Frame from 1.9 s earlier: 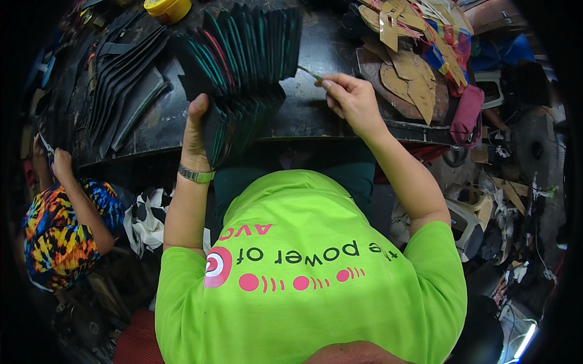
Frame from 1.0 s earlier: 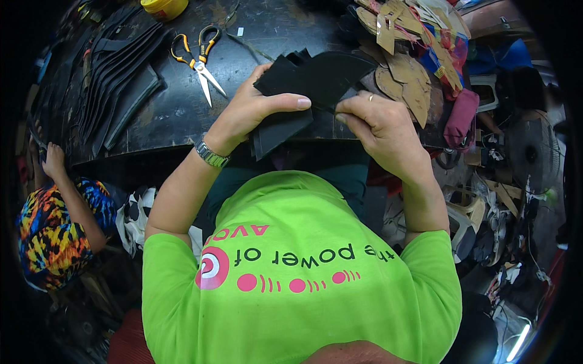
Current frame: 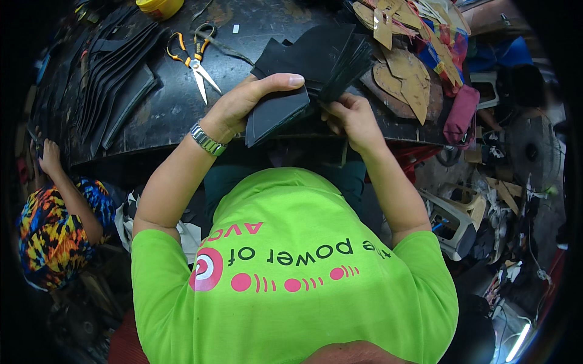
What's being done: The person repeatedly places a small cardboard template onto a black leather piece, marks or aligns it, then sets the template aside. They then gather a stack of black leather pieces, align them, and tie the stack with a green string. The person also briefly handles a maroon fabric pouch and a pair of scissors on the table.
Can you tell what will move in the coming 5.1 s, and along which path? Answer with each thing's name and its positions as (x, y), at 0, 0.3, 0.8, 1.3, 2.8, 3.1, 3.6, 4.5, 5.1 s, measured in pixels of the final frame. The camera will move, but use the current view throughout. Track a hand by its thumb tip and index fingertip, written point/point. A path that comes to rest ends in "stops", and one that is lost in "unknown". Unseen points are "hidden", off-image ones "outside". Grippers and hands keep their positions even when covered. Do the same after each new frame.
stack of black leather pieces: (305, 75) (314, 81) (308, 72) (299, 81) (307, 79) (308, 77) (311, 74) (295, 85) (295, 86)
green string: (321, 103) (324, 114) (330, 81) (299, 46) (300, 50) (304, 49) (296, 69) (302, 56) (296, 54)
left hand: (298, 81)/(299, 95) (320, 89)/(302, 76) (315, 77)/(289, 34) (295, 49)/(305, 22) (291, 59)/(296, 51) (286, 64)/(296, 55) (294, 57)/(301, 51) (290, 58)/(293, 48) (293, 51)/(298, 55)
right hand: (323, 102)/(318, 107) (324, 113)/(316, 114) (343, 85)/(336, 68) (313, 70)/(304, 45) (310, 51)/(298, 43) (286, 28)/(279, 29) outside (307, 62)/(304, 51) (303, 61)/(289, 47)

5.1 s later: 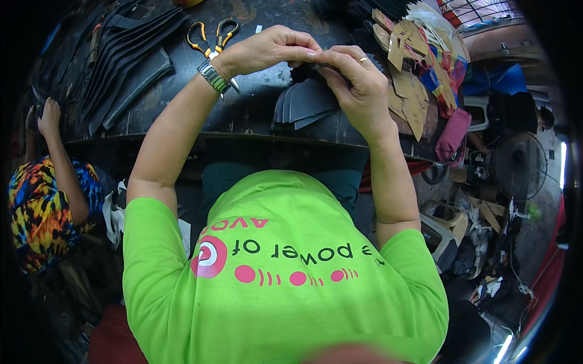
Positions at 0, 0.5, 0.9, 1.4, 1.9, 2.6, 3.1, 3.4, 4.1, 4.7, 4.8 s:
stack of black leather pieces: (310, 91) (317, 89) (317, 89) (314, 91) (312, 92) (306, 95) (306, 95) (306, 95) (312, 98) stops
green string: (317, 62) (330, 60) (321, 74) (319, 75) (321, 74) (311, 70) (314, 73) (308, 67) (317, 73) (313, 84) (311, 83)
left hand: (313, 58)/(316, 63) (317, 57)/(319, 60) (302, 62)/(304, 59) (302, 70)/(306, 56) (304, 74)/(306, 58) (287, 66)/(287, 53) (291, 63)/(290, 61) (293, 59)/(289, 59) (304, 58)/(308, 63) (290, 32)/(300, 40) (288, 33)/(294, 42)
right hand: (323, 69)/(316, 54) (372, 48)/(352, 49) (390, 72)/(359, 102) (327, 67)/(337, 54) (324, 68)/(328, 56) (340, 97)/(318, 86) (341, 97)/(337, 88) (330, 58)/(322, 51) (338, 59)/(336, 54) (338, 64)/(336, 59) (338, 64)/(336, 59)

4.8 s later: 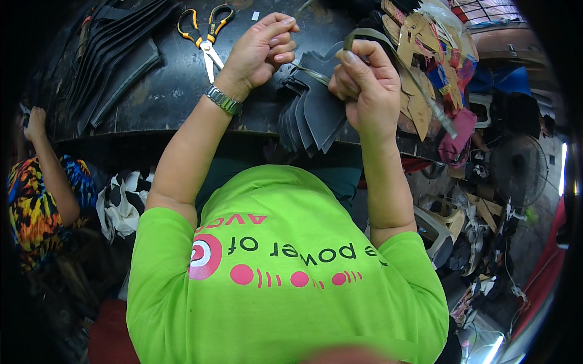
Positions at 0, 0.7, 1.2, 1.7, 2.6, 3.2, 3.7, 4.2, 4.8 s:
stack of black leather pieces: (316, 96) (323, 92) (319, 107) (320, 107) (326, 105) (331, 110) (339, 96) stops
green string: (312, 74) (319, 80) (309, 30) (309, 78) (304, 36) (310, 39) (288, 55) (300, 46) (293, 60)
left hand: (288, 19)/(295, 28) (299, 27)/(303, 37) (292, 29)/(299, 35) (298, 30)/(301, 39) (292, 79)/(294, 64) (267, 44)/(278, 59) (283, 33)/(276, 50) (293, 68)/(294, 68) (283, 79)/(278, 83)
right hand: (344, 55)/(342, 49) (341, 106)/(341, 84) (296, 49)/(286, 53) (312, 62)/(311, 63) (304, 53)/(297, 59) (306, 54)/(298, 60) (296, 70)/(294, 72) (306, 58)/(302, 70) (303, 74)/(302, 85)

